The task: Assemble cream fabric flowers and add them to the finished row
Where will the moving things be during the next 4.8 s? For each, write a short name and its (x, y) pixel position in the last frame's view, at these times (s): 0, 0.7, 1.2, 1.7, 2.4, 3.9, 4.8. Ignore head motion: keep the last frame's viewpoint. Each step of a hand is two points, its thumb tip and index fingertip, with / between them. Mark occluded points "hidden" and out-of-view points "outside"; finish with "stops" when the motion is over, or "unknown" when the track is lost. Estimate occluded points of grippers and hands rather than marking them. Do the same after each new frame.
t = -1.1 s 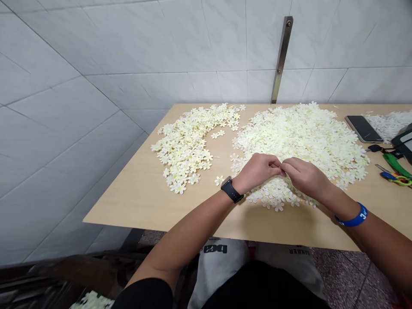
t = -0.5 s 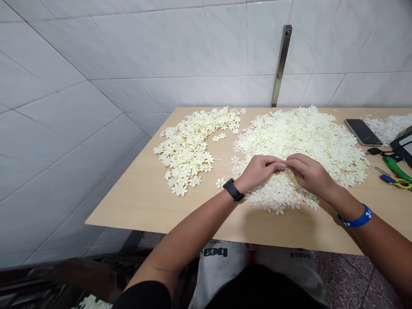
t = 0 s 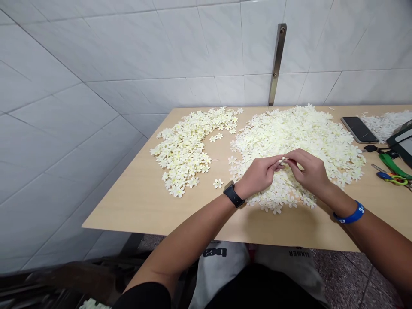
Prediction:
left hand: (279, 164)/(289, 162) (277, 163)/(286, 164) (274, 160)/(282, 165) (278, 167)/(274, 176) (277, 167)/(284, 169) (280, 159)/(268, 171) (280, 159)/(270, 172)
right hand: (288, 160)/(282, 161) (285, 161)/(282, 162) (281, 162)/(278, 156) (281, 167)/(280, 170) (282, 164)/(280, 167) (281, 162)/(291, 176) (281, 160)/(289, 174)

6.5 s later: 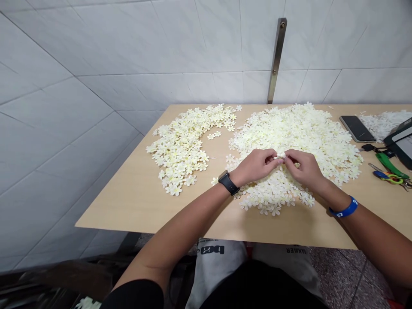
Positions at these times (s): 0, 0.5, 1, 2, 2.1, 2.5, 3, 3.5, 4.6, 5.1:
small stack of cream fabric flowers: (281, 156) (278, 159) (278, 156) (279, 158) (280, 159) (279, 160) (278, 163) (280, 159) (277, 162) (276, 166)
left hand: (283, 161)/(274, 167) (276, 155)/(266, 169) (275, 158)/(278, 157) (277, 161)/(281, 163) (279, 162)/(281, 165) (273, 160)/(282, 161) (281, 166)/(280, 167) (275, 163)/(283, 156) (280, 167)/(272, 171) (279, 170)/(277, 170)
right hand: (285, 159)/(286, 165) (280, 162)/(285, 170) (280, 160)/(280, 163) (284, 160)/(281, 165) (283, 162)/(281, 168) (281, 162)/(279, 164) (281, 165)/(277, 167) (282, 162)/(278, 160) (280, 165)/(277, 169) (280, 168)/(275, 168)

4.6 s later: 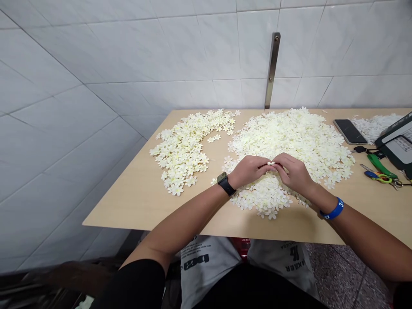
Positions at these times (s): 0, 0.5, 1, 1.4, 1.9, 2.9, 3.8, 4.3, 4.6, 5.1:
left hand: (275, 168)/(267, 172) (274, 170)/(272, 170) (271, 166)/(278, 160) (268, 166)/(275, 165) (271, 167)/(275, 169) (275, 167)/(274, 166) (271, 163)/(277, 167) (273, 165)/(275, 163) stops
right hand: (274, 165)/(272, 169) (274, 168)/(270, 169) (277, 161)/(276, 163) (275, 162)/(276, 164) (274, 165)/(274, 167) (276, 164)/(276, 165) (277, 161)/(276, 164) (276, 161)/(274, 162) (276, 161)/(275, 163) (275, 161)/(275, 159)

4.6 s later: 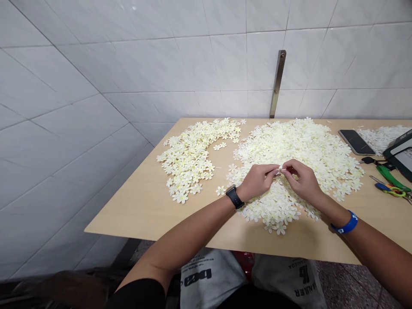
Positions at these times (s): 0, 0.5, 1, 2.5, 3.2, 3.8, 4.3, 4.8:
left hand: (278, 171)/(283, 174) (283, 176)/(282, 171) (282, 172)/(279, 176) (276, 166)/(279, 164) (277, 167)/(279, 164) stops

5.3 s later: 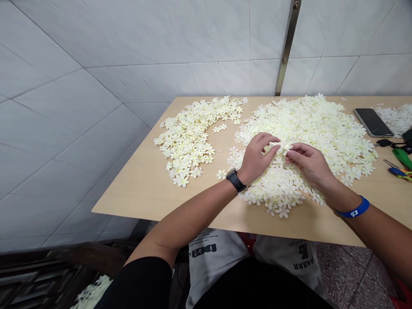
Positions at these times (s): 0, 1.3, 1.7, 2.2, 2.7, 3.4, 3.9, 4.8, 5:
left hand: (279, 146)/(280, 143) (282, 148)/(281, 151) (284, 149)/(285, 147) (282, 150)/(283, 152) (282, 150)/(281, 152) (275, 143)/(274, 146) (282, 149)/(282, 152) (282, 148)/(279, 153) (274, 146)/(275, 148)

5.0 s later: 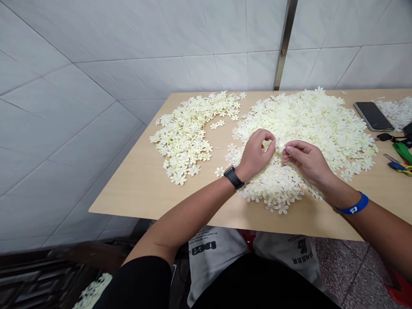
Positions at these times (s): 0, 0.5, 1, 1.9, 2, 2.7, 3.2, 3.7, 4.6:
left hand: (273, 142)/(273, 144) (265, 136)/(269, 136) (273, 142)/(273, 142) (270, 137)/(273, 133) (276, 140)/(277, 140) (281, 146)/(284, 150) (280, 145)/(284, 148) (281, 145)/(282, 149) (283, 148)/(285, 150)

